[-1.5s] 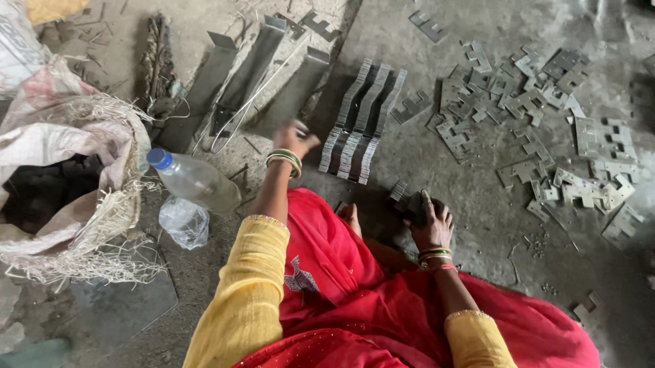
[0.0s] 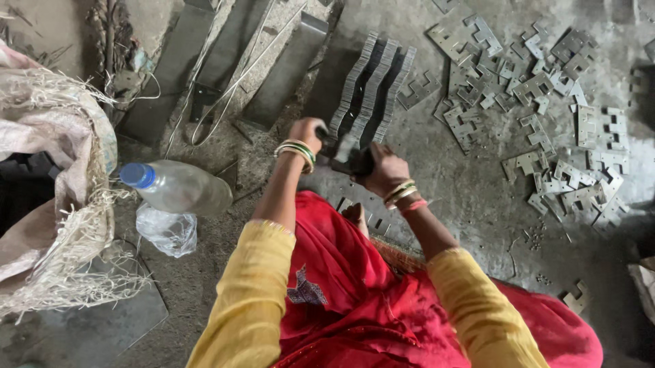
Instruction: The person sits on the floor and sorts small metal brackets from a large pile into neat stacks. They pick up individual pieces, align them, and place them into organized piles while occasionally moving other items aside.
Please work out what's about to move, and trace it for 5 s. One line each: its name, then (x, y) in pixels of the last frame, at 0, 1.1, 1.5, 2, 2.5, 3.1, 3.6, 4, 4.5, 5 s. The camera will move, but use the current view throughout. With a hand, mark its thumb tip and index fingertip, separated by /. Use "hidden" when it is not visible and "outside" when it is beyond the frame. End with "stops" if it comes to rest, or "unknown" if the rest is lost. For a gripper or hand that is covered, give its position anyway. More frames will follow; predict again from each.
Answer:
long stack of E-shaped metal plates: (370, 94) (368, 94) (366, 94) (364, 99) (365, 103) (365, 102) (366, 104) (368, 110) (368, 110) (364, 105)
flat E-shaped metal plate: hidden hidden hidden hidden hidden (427, 168) (408, 177) (434, 156) (418, 81) (421, 82)
left hand: (317, 136)/(321, 128) (335, 156)/(321, 134) (336, 154)/(320, 135) (340, 157)/(322, 134) (338, 158)/(323, 137) (334, 154)/(321, 131) (332, 149)/(323, 130) (331, 119)/(324, 104) (338, 53)/(359, 57) (348, 54)/(354, 60)
right hand: (355, 177)/(369, 148) (367, 141)/(375, 135) (363, 149)/(369, 140) (358, 159)/(366, 153) (360, 161)/(369, 154) (425, 165)/(423, 166) (400, 175)/(397, 177) (436, 152)/(432, 156) (418, 86)/(419, 84) (421, 85)/(423, 85)

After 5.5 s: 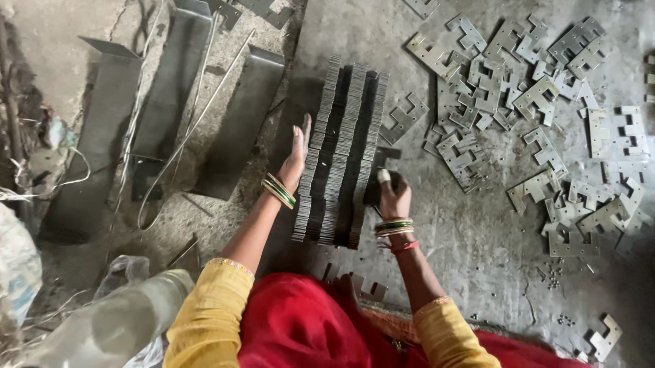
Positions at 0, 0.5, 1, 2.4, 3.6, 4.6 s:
flat E-shaped metal plate: (382, 174) (381, 219) (382, 224) (414, 196) stops
left hand: (289, 135)/(305, 117) (288, 174)/(296, 156) (297, 201)/(283, 172) (286, 222)/(294, 216) (306, 223)/(293, 197) (300, 220)/(291, 195)
right hand: (387, 175)/(385, 175) (380, 216)/(380, 216) (382, 226)/(384, 223) (334, 249)/(315, 235) (323, 251)/(313, 217) (343, 256)/(359, 222)

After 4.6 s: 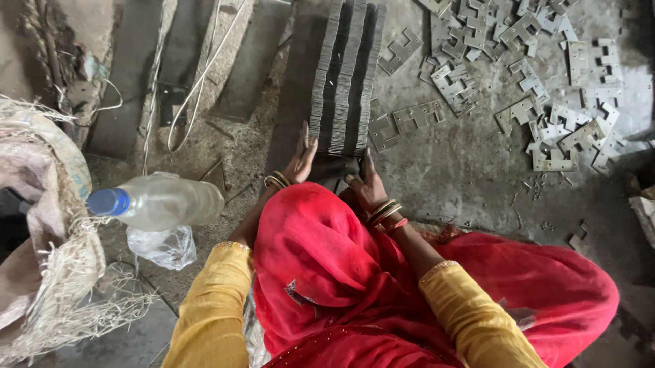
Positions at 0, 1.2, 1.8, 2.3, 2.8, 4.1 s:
long stack of E-shaped metal plates: (346, 80) (360, 87) stops
flat E-shaped metal plate: (418, 117) (446, 195) stops
long metal strip with bent end: (256, 59) (310, 64) (364, 89) (377, 100) (354, 84) (352, 82)
light grey E-shaped metal plate: (580, 238) (580, 238) (567, 244) (497, 187) (450, 151) hidden
dark E-shaped metal plate: hidden (616, 332) (616, 332) (616, 332) (623, 329) outside
left hand: (314, 141)/(305, 122) (293, 147)/(292, 135) (364, 170)/(370, 148) (389, 173)/(390, 164) (359, 153)/(357, 151) (391, 171)/(389, 166)
right hand: (352, 175)/(368, 145) (432, 206)/(440, 190) (576, 252)/(577, 249) (502, 208)/(506, 197) (590, 288)/(599, 283) (635, 215)/(640, 208)

